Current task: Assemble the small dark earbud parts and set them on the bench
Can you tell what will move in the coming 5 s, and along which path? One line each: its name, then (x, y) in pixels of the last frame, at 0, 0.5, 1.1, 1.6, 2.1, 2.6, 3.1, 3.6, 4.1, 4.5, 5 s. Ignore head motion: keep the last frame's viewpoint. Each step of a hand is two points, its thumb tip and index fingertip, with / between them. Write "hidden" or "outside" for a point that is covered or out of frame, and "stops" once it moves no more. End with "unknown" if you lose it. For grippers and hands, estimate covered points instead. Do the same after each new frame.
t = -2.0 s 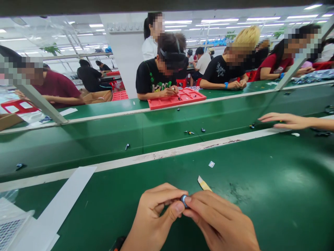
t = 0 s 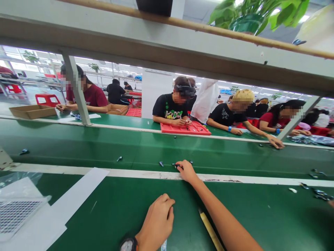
dark earbud: (176, 166) (180, 193) (183, 198) (189, 202) (188, 197) (188, 197) (189, 194) stops
left hand: (169, 208)/(179, 207) (177, 195)/(179, 192) (180, 200)/(186, 200) (180, 208)/(193, 198) (180, 200)/(187, 199) (184, 199)/(188, 198) (184, 201)/(189, 194) (183, 201)/(187, 199) (186, 198)/(185, 195) (183, 199)/(185, 194) (181, 214)/(194, 193)
right hand: (174, 164)/(175, 161) (178, 197)/(180, 193) (184, 204)/(183, 199) (187, 198)/(186, 197) (187, 199)/(185, 195) (189, 200)/(187, 195) (188, 200)/(188, 194) (187, 201)/(188, 195) (185, 201)/(185, 196) (185, 202)/(186, 197) (190, 197)/(189, 193)

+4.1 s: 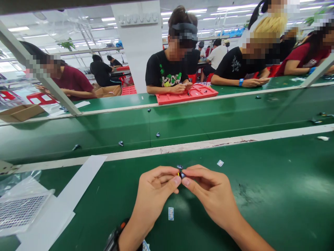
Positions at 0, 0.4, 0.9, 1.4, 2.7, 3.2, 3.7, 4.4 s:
dark earbud: (181, 174) (182, 175) (184, 175) (186, 174) (186, 174) (186, 176) (189, 183) (188, 181)
left hand: (183, 177)/(181, 174) (180, 178)/(181, 173) (180, 193)/(191, 173) (183, 175)/(175, 159) (184, 179)/(190, 169) (183, 180)/(193, 172) (187, 184)/(195, 176) (183, 183)/(196, 176)
right hand: (183, 181)/(181, 176) (183, 182)/(183, 175) (187, 177)/(187, 171) (186, 179)/(186, 174) (187, 177)/(188, 171) (185, 180)/(184, 186) (190, 181)/(191, 207) (189, 184)/(193, 206)

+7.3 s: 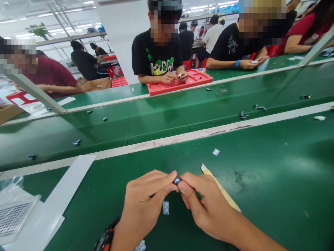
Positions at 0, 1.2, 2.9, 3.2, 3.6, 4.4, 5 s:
dark earbud: (177, 181) (182, 181) (161, 133) stops
dark earbud: hidden hidden (218, 116) hidden hidden (184, 181) (182, 182)
left hand: (173, 183)/(185, 179) (166, 199)/(172, 207) unknown
right hand: (178, 184)/(189, 204) (179, 192)/(178, 201) (191, 125)/(194, 115) (203, 120)/(206, 115) (197, 120)/(198, 115) (186, 183)/(184, 180) (183, 183)/(176, 182)

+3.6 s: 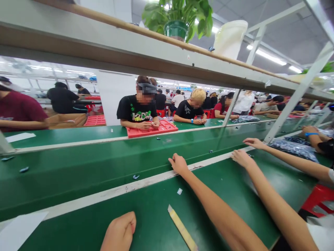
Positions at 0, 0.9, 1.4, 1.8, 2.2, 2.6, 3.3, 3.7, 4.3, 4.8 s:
dark earbud: hidden (152, 224) (150, 221) (152, 219) (152, 219) (152, 224) (151, 219) (152, 218) (152, 221) (153, 215)
right hand: (167, 164)/(168, 160) (154, 227)/(153, 225) (150, 222)/(145, 225) (154, 220)/(151, 220) (154, 219)/(152, 220) (154, 224)/(151, 220) (153, 221)/(153, 218) (154, 223)/(155, 218) (153, 226)/(153, 220) (155, 220)/(155, 214)

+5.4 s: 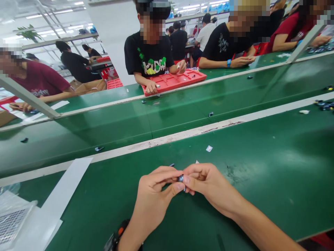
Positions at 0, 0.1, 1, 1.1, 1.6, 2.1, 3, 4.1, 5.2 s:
dark earbud: (181, 179) (181, 179) (180, 181) (180, 182) (183, 183) (183, 182) hidden (182, 188) (185, 189)
left hand: (186, 184)/(186, 176) (186, 183)/(185, 176) (181, 184)/(185, 177) (182, 185)/(185, 178) (183, 185)/(189, 178) (182, 186)/(189, 179) (170, 200)/(179, 206) (184, 193)/(187, 184) (186, 192)/(193, 197)
right hand: (180, 181)/(179, 184) (180, 181)/(178, 184) (181, 182)/(188, 197) (182, 182)/(193, 198) (184, 183)/(197, 200) (184, 185)/(199, 200) (190, 199)/(186, 200) (182, 187)/(189, 206) (184, 188)/(191, 211)

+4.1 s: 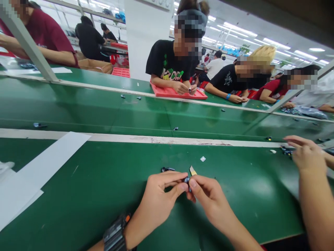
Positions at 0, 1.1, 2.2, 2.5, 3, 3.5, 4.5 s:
dark earbud: (186, 181) (189, 182) (181, 189) (180, 190) (189, 187) (188, 185) (181, 195)
left hand: (187, 185)/(192, 178) (191, 184)/(197, 189) (167, 204)/(168, 208) (180, 196)/(185, 199) (193, 192)/(192, 187) (191, 189)/(194, 184) (175, 200)/(192, 204)
right hand: (188, 180)/(187, 198) (191, 180)/(190, 202) (184, 202)/(175, 200) (181, 189)/(184, 206) (189, 187)/(190, 206) (190, 183)/(193, 205) (189, 196)/(186, 207)

